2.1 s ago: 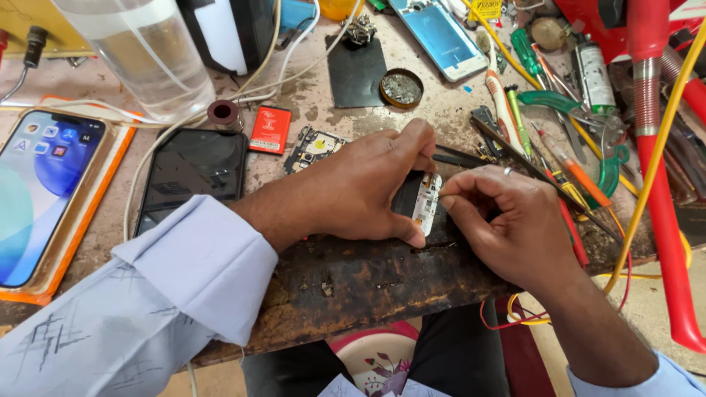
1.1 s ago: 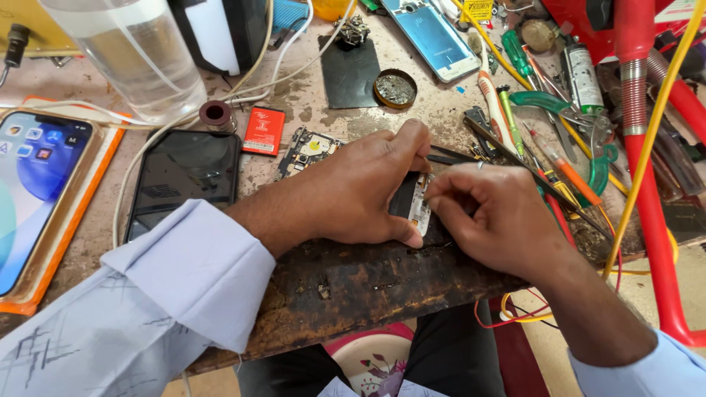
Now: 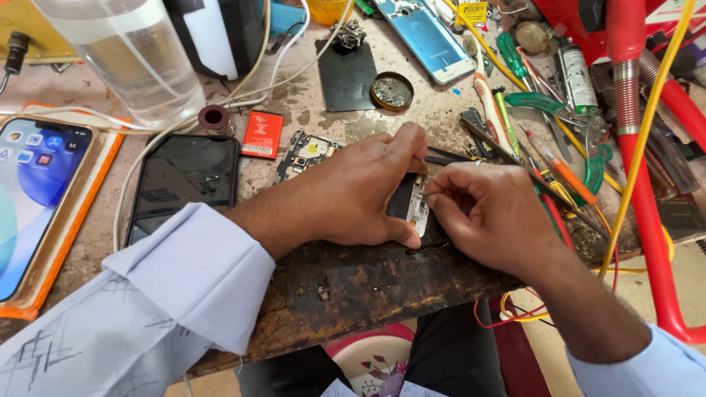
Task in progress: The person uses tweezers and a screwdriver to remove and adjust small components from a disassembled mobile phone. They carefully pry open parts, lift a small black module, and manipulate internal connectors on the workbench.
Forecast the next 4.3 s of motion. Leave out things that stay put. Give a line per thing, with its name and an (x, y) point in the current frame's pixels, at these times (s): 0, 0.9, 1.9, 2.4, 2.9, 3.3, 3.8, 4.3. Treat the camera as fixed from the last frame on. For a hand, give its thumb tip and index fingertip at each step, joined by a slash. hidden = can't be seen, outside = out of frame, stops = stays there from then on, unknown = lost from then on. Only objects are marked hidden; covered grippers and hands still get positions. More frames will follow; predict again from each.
right hand: (437, 202)/(436, 196) (448, 230)/(435, 208) (442, 224)/(432, 207) (443, 226)/(433, 207) (453, 202)/(449, 189) (446, 210)/(448, 201) (439, 200)/(441, 195) (440, 202)/(442, 199)

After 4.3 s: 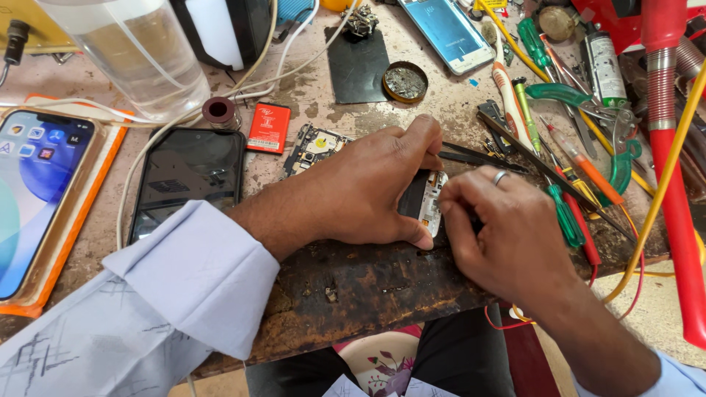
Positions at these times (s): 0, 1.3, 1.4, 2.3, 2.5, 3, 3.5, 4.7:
thin metal razor blade: hidden hidden (497, 199) (505, 211) (505, 211) (505, 211) hidden hidden
small black circuit board module: hidden (504, 141) (504, 141) (497, 144) (498, 143) (518, 142) (496, 191) (456, 186)
left hand: (428, 248)/(433, 150) (432, 245)/(438, 203) (434, 245)/(456, 201) (431, 253)/(438, 168) (431, 253)/(438, 167) (425, 257)/(442, 165) (425, 254)/(441, 166) (426, 259)/(449, 149)
right hand: (451, 202)/(453, 199) (494, 201)/(494, 188) (503, 193)/(504, 179) (497, 164)/(486, 134) (492, 161)/(491, 135) (523, 155)/(528, 148) (514, 189)/(510, 165) (460, 227)/(459, 211)

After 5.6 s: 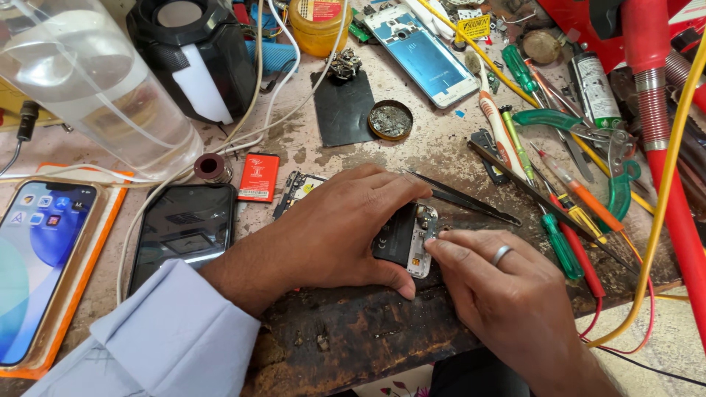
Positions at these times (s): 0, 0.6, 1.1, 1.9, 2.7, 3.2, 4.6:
small black circuit board module: (428, 223) (428, 225) (430, 225) (426, 225) (425, 224) (432, 237) (418, 251)
left hand: (409, 302)/(425, 190) (411, 303)/(423, 208) (412, 304)/(426, 225) (410, 306)/(425, 206) (404, 304)/(416, 209) (402, 304)/(421, 216) (420, 277)/(416, 210)
right hand: (441, 263)/(435, 243) (442, 260)/(433, 241) (452, 257)/(435, 239) (454, 262)/(430, 243) (455, 257)/(434, 238) (450, 246)/(437, 214) (457, 267)/(426, 239)

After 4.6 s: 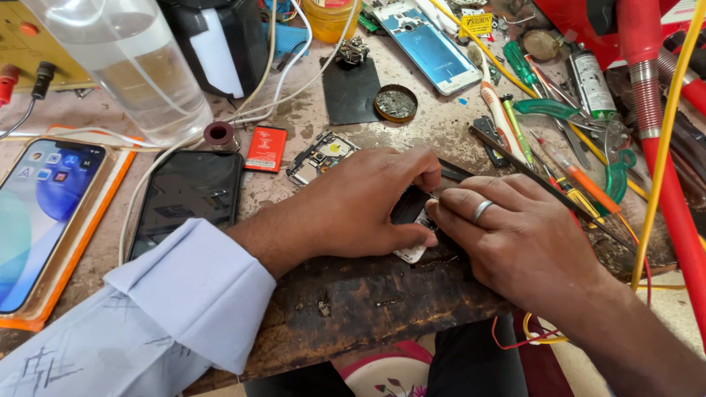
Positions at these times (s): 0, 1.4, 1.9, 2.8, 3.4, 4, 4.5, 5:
black metal tweezers: (457, 172) (552, 121) (579, 164) (534, 163) stops
left hand: (430, 244)/(429, 178) (436, 242)/(432, 195) (424, 220)/(430, 192) (433, 247)/(436, 195) (434, 247)/(439, 193) (434, 246)/(439, 193) (436, 248)/(424, 199) (442, 247)/(441, 210)
right hand: (466, 237)/(436, 208) (517, 131)/(549, 61) (563, 172)/(550, 156) (505, 169)/(508, 159) (504, 165)/(507, 160) (500, 166)/(503, 158) (503, 168)/(507, 157) (506, 168)/(509, 160)

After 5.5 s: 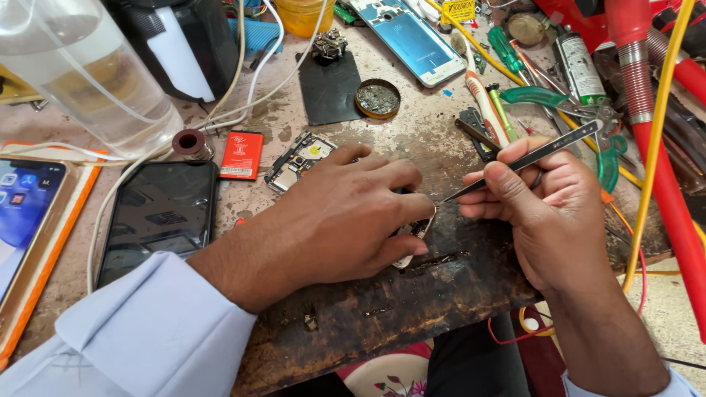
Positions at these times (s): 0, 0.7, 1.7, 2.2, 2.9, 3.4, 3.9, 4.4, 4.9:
disassembled white phone with black battery: (404, 230) (396, 216) stops
left hand: (420, 255)/(418, 219) (423, 257)/(422, 194) (422, 258)/(420, 196) (422, 258)/(408, 209) (423, 257)/(414, 205) (422, 259)/(411, 207) (425, 257)/(414, 207) stops

